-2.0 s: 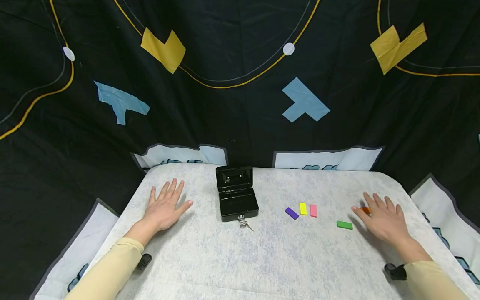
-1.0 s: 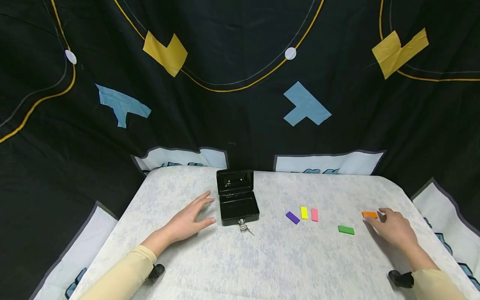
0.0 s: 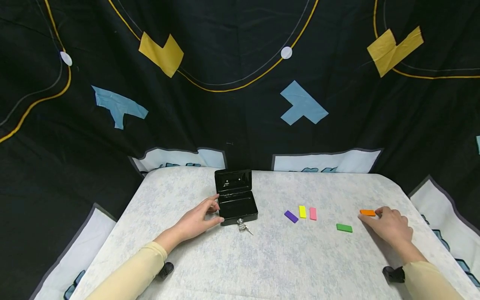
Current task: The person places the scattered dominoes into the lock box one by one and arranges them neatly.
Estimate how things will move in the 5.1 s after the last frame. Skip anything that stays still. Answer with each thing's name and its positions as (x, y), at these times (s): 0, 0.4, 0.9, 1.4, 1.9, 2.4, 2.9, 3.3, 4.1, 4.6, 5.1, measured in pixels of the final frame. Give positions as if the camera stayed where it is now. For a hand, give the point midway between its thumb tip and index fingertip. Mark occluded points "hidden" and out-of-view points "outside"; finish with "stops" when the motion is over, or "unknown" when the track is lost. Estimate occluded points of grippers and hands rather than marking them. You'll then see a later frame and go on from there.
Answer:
orange domino: (367, 212) (368, 213) (366, 212) (363, 212) (363, 212) (363, 213) (363, 212) (363, 213) (356, 207) (335, 198) (312, 195)
right hand: (363, 215) (364, 215) (363, 214) (358, 212) (359, 212) (359, 212) (359, 213) (359, 213) (352, 207) (330, 200) (309, 194)

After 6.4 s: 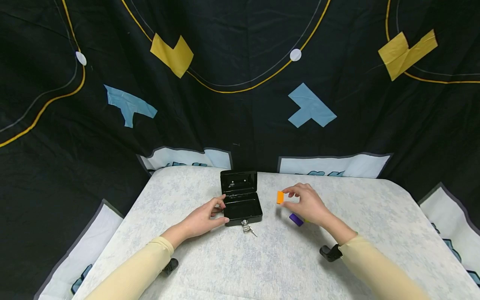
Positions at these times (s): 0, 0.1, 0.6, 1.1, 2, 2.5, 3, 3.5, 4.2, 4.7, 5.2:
orange domino: (281, 197) (277, 197) (265, 198) (254, 199) (234, 204) (230, 209) stops
right hand: (276, 198) (273, 198) (262, 199) (250, 199) (230, 204) (226, 208) (225, 210) (225, 211) (224, 211) (224, 209) (231, 202)

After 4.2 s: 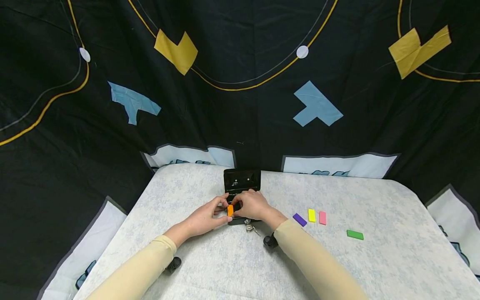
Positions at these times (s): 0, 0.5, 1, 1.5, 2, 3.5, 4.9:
right hand: (227, 209) (227, 208) (234, 201) (244, 197) (263, 194) (310, 208) (315, 218)

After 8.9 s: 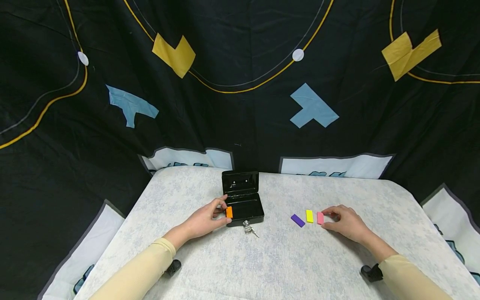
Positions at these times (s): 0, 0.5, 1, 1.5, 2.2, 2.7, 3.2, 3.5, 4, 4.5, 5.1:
pink domino: (320, 218) (320, 218) (320, 211) (310, 206) (295, 203) (285, 202) (279, 202) (273, 202) (263, 202) (256, 202) (248, 203)
right hand: (315, 218) (315, 218) (314, 211) (304, 206) (290, 204) (281, 203) (275, 202) (269, 202) (260, 202) (253, 203) (244, 204)

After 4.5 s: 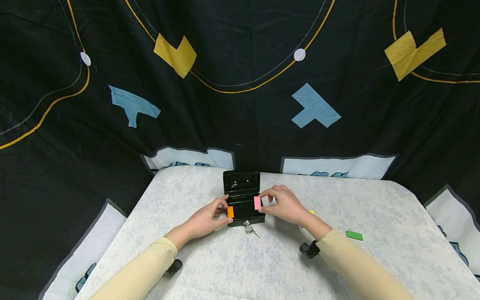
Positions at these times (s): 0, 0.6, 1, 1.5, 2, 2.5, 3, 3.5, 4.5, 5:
pink domino: (257, 203) (249, 203) (244, 204) (240, 206) (238, 207) (237, 210) stops
right hand: (254, 203) (245, 204) (240, 205) (235, 206) (233, 206) stops

